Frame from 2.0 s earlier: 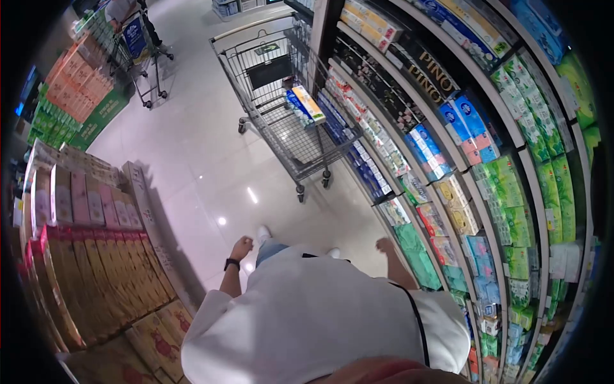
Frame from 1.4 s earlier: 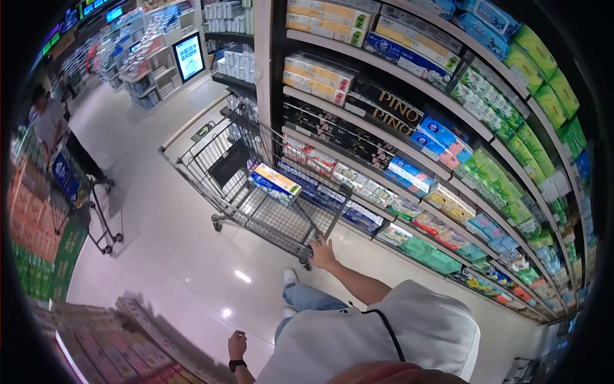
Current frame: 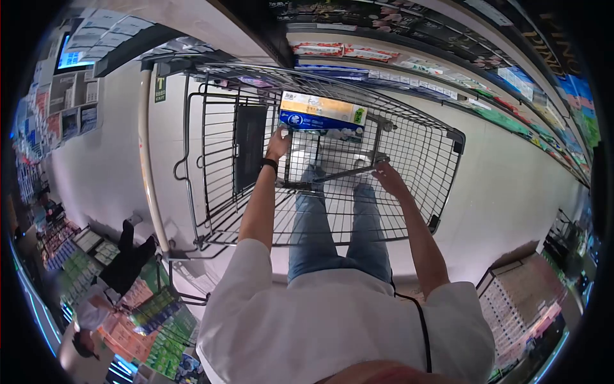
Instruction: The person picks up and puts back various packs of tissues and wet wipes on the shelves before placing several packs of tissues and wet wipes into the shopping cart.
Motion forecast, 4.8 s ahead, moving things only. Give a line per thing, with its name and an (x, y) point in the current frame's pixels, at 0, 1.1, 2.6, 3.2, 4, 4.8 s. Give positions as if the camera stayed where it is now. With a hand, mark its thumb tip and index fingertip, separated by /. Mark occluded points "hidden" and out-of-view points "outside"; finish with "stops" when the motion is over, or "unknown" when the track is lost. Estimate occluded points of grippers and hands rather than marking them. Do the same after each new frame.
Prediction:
metal shopping cart: (312, 158) (312, 158) (312, 158) (312, 158) (345, 180) (333, 205)
long blue tissue pack: (321, 124) (459, 242) hidden hidden hidden hidden
left hand: (290, 136)/(283, 127) (410, 247)/(416, 218) unknown
right hand: (372, 174)/(378, 166) (482, 279)/(490, 275) unknown

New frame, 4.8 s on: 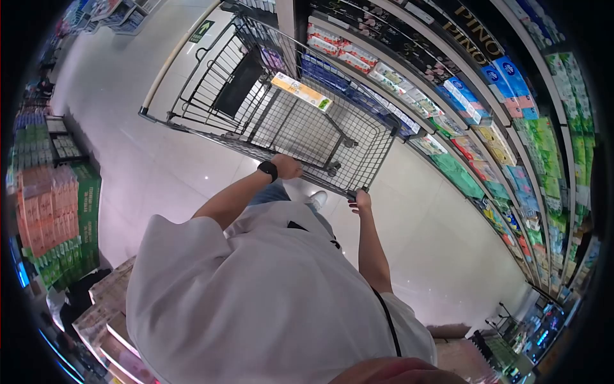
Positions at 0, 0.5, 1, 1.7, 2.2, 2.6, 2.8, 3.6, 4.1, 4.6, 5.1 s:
metal shopping cart: (278, 115) (271, 94) (269, 92) (269, 92) (264, 97) (269, 111) (261, 113) (222, 117) (202, 115) stops
orange and white Face tissue pack with green label: (301, 92) (301, 92) (298, 87) (266, 128) (270, 128) (316, 146) (349, 175) (338, 199) (374, 206) (432, 216) (450, 158)
left hand: (301, 171)/(294, 169) (287, 139)/(288, 139) (278, 83)/(272, 81) (283, 135)/(286, 143) (265, 150)/(263, 146) (245, 161)/(235, 161) (234, 157)/(222, 159) (229, 183)/(228, 175) (312, 151)/(326, 123) (382, 204)/(399, 158) (423, 110)/(411, 88)
right hand: (356, 188)/(351, 194) (359, 188)/(363, 201) (311, 98)/(325, 104) (273, 145)/(290, 139) (278, 152)/(288, 145) (327, 169)/(335, 166) (356, 212)/(355, 206) (340, 237)/(340, 228) (439, 235)/(422, 220) (448, 244)/(464, 224) (488, 189)/(480, 173)

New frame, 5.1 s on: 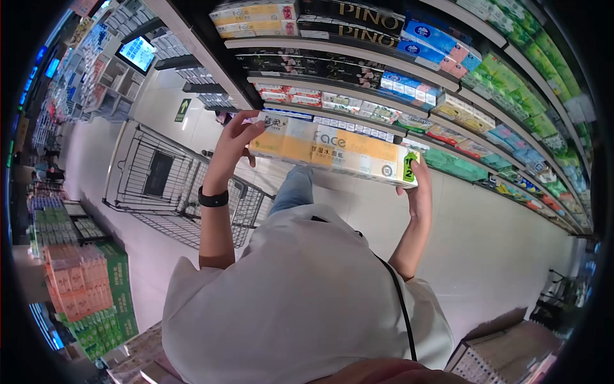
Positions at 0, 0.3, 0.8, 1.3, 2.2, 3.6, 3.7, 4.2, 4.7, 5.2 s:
metal shopping cart: (182, 184) (182, 184) (182, 184) (182, 184) (182, 184) (177, 192) (176, 190) (155, 160) stops
orange and white Face tissue pack with green label: (333, 150) (312, 80) outside outside hidden hidden hidden hidden hidden hidden
left hand: (260, 124)/(262, 111) (244, 74)/(242, 63) outside outside (251, 147)/(255, 136) (218, 220)/(220, 215) (216, 189)/(219, 183) (234, 62)/(236, 38) (236, 16)/outside (237, 15)/outside
right hand: (416, 161)/(407, 149) (390, 93)/(389, 87) outside outside (363, 188)/(358, 184) (378, 294)/(375, 296) (373, 290)/(371, 292) (371, 189)/(369, 192) (284, 4)/outside (273, 7)/outside

